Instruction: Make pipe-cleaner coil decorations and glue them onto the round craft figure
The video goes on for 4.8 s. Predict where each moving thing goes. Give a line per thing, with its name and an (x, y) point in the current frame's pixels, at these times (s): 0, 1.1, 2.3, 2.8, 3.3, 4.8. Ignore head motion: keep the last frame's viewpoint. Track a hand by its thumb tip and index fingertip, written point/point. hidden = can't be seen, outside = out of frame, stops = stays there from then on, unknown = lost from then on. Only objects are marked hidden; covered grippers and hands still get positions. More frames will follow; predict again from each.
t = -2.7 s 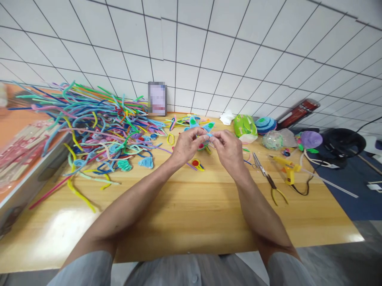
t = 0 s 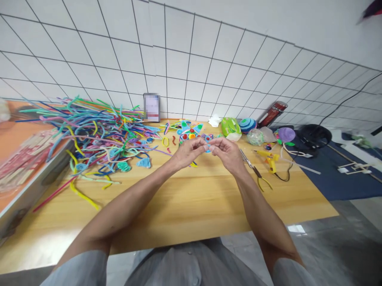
blue pipe-cleaner coil with purple stem: (207, 148) (192, 170) (194, 173) (191, 168) (192, 167) (194, 174)
left hand: (210, 148)/(206, 150) (192, 167)/(190, 173) (193, 170)/(190, 175) (191, 166)/(189, 172) (191, 166)/(190, 172) (194, 171)/(193, 174)
right hand: (208, 147)/(208, 144) (193, 170)/(191, 169) (194, 169)/(196, 171) (194, 168)/(194, 164) (192, 169)/(193, 163) (195, 174)/(194, 171)

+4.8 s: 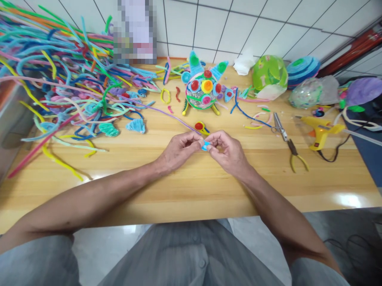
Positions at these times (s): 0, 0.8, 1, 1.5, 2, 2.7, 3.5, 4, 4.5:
blue pipe-cleaner coil with purple stem: (205, 146) (206, 146) (205, 148) (204, 145) (204, 146) (205, 144) (204, 145) (201, 140) (202, 139)
left hand: (206, 143)/(204, 147) (207, 145)/(203, 147) (207, 144)/(202, 148) (203, 141)/(201, 146) (205, 142)/(202, 147) (207, 143)/(206, 146) (201, 143)/(202, 150) (197, 140)/(196, 146) (201, 138)/(201, 144)
right hand: (206, 147)/(206, 143) (207, 147)/(207, 145) (206, 147)/(205, 145) (204, 144)/(204, 142) (204, 144)/(204, 143) (206, 143)/(205, 141) (202, 141)/(205, 140) (202, 140)/(204, 131) (205, 137)/(202, 134)

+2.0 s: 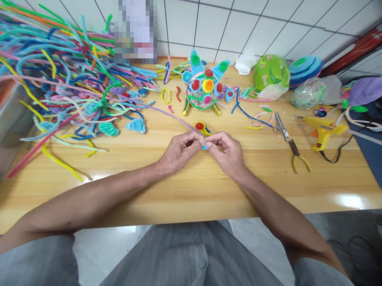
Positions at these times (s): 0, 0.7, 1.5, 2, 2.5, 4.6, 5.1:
yellow hot glue gun: (324, 130) (324, 130) (324, 130) (324, 130) (324, 130) hidden (250, 115)
left hand: (206, 142)/(203, 147) (208, 143)/(206, 147) (201, 143)/(202, 150) (198, 140)/(196, 146) (202, 138)/(202, 144) stops
right hand: (205, 144)/(204, 143) (206, 143)/(205, 142) (203, 141)/(205, 140) (203, 140)/(204, 131) (205, 137)/(203, 134) unknown

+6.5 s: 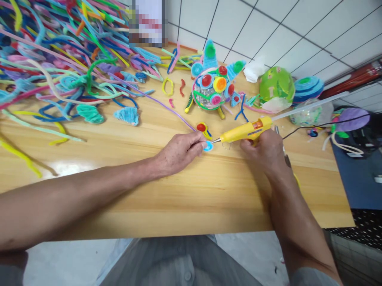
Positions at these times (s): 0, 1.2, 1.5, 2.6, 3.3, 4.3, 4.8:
blue pipe-cleaner coil with purple stem: (208, 146) (208, 146) (208, 147) (208, 142) (210, 143) (205, 136) (206, 139)
yellow hot glue gun: (248, 131) (248, 131) (246, 131) hidden (334, 150) (328, 143) (328, 143)
left hand: (205, 145)/(204, 151) (206, 145)/(204, 151) (207, 146)/(205, 152) (207, 140)/(202, 146) (209, 141)/(202, 147) (203, 136)/(204, 140) (205, 139)/(206, 142)

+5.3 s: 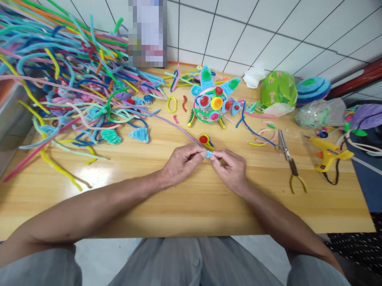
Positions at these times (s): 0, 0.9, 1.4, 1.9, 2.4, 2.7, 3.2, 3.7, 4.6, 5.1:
left hand: (208, 155)/(210, 158) (208, 157)/(209, 158) (207, 156)/(209, 158) (206, 158)/(209, 159) (207, 162)/(212, 160) (206, 163)/(212, 161) (207, 159)/(209, 160) (205, 155)/(208, 155) stops
right hand: (212, 157)/(208, 159) (212, 156)/(209, 159) (212, 155)/(209, 158) (212, 157)/(209, 158) (211, 160)/(210, 157) (211, 160)/(211, 159) (210, 159)/(211, 157) (208, 165)/(204, 156) (209, 165)/(204, 157) (210, 157)/(209, 156)

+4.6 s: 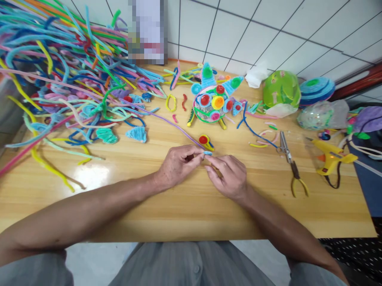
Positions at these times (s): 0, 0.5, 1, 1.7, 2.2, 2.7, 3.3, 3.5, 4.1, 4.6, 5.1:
blue pipe-cleaner coil with purple stem: (207, 154) (208, 154) (209, 157) (211, 161) (214, 168) (211, 162) (203, 145) (206, 148) (209, 157) stops
left hand: (204, 156)/(207, 157) (205, 157)/(208, 158) (206, 159)/(209, 160) (206, 164)/(210, 164) (206, 173)/(214, 169) (206, 166)/(211, 164) (204, 147)/(201, 150) (206, 150)/(203, 153) (207, 161)/(209, 161) stops
right hand: (209, 166)/(204, 159) (210, 158)/(209, 157) (210, 158)/(208, 160) (212, 162)/(210, 163) (213, 167)/(210, 168) (212, 163)/(210, 161) (217, 159)/(214, 158) (215, 156)/(214, 152) (211, 159)/(211, 158) (211, 160)/(210, 156) (210, 160)/(210, 160)

